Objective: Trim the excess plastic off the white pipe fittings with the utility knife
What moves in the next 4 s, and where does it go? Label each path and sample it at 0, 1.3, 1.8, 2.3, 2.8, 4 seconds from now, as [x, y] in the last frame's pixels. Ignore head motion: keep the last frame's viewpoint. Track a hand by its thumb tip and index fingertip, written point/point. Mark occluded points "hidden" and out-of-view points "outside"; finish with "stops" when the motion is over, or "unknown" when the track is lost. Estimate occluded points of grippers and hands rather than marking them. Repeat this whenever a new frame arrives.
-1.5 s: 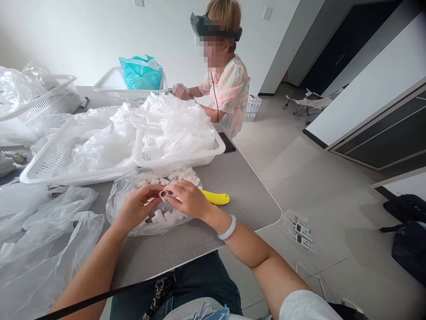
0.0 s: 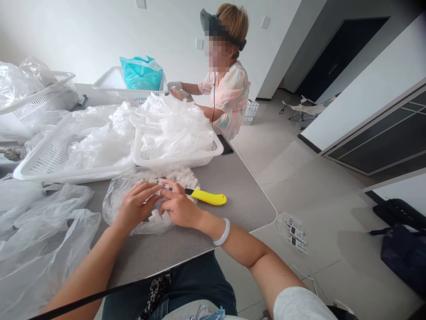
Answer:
white pipe fitting: [160, 196] [158, 190] [157, 185] [159, 191] [168, 190] [158, 190]
left hand: [159, 192]/[165, 190] [156, 189]/[164, 185] [157, 188]/[155, 181] [162, 193]/[164, 189] [163, 190]/[168, 188] [161, 193]/[160, 190]
right hand: [164, 206]/[160, 218] [169, 199]/[163, 209] [170, 190]/[162, 193] [167, 201]/[163, 210] [171, 187]/[163, 190] [160, 194]/[159, 188]

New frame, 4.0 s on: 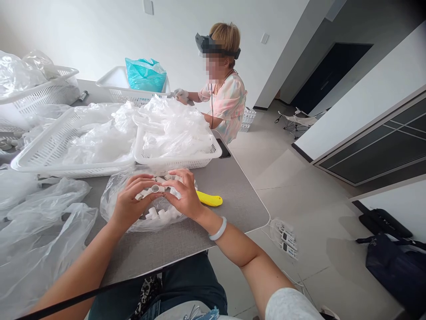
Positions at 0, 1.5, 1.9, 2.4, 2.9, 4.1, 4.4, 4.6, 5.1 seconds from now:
yellow utility knife: [206, 199] [201, 186] [185, 185] [183, 190] [183, 191] [179, 192] [182, 191] stops
right hand: [158, 192]/[157, 186] [198, 186]/[186, 179] [165, 183]/[160, 182] [151, 193]/[167, 191] [148, 194]/[166, 190] [152, 190]/[169, 193] stops

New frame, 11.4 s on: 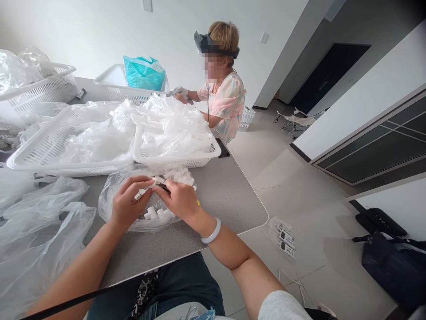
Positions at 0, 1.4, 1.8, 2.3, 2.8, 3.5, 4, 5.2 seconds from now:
right hand: [152, 189]/[164, 197] [146, 196]/[166, 192] [145, 196]/[164, 195] [146, 195]/[163, 198] [151, 188]/[167, 193] [152, 185]/[168, 191] stops

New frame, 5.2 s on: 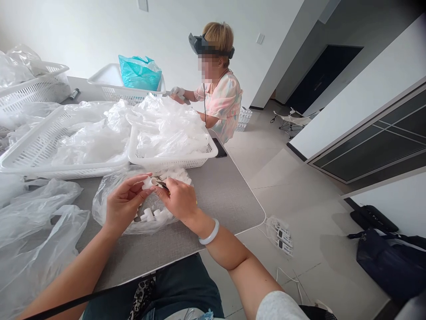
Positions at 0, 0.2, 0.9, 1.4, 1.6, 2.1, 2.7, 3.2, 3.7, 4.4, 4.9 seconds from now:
left hand: [152, 189]/[148, 178] [152, 189]/[149, 179] [155, 189]/[157, 185] [152, 190]/[156, 184] [154, 192]/[158, 179] [151, 190]/[156, 182] [153, 192]/[153, 182] [153, 192]/[156, 182] [150, 190]/[154, 180] [150, 188]/[156, 182] [146, 187]/[153, 183]

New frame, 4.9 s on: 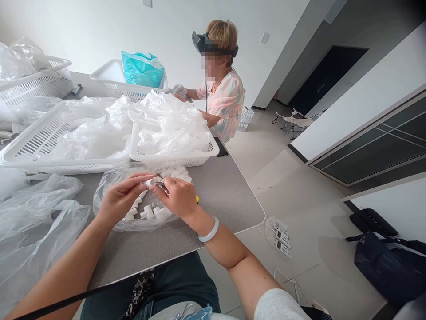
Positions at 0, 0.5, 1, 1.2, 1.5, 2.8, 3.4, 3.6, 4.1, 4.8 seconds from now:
yellow utility knife: [178, 192] [176, 192] [175, 193] [174, 193] [175, 192] [175, 191] [173, 195] [176, 190] [194, 189] [198, 199]
left hand: [146, 184]/[154, 181] [146, 184]/[151, 182] [149, 186]/[152, 176] [151, 188]/[151, 177] [152, 189]/[153, 180] [154, 188]/[152, 179] [151, 185]/[149, 183] [156, 189]/[152, 184] [158, 194]/[155, 188] [157, 188]/[153, 182]
right hand: [148, 187]/[163, 194] [147, 188]/[162, 194] [147, 189]/[162, 194] [147, 189]/[161, 194] [148, 187]/[162, 191] [150, 186]/[164, 193] [147, 190]/[161, 198] [152, 184]/[158, 187] [181, 181]/[176, 180] [152, 188]/[154, 184]

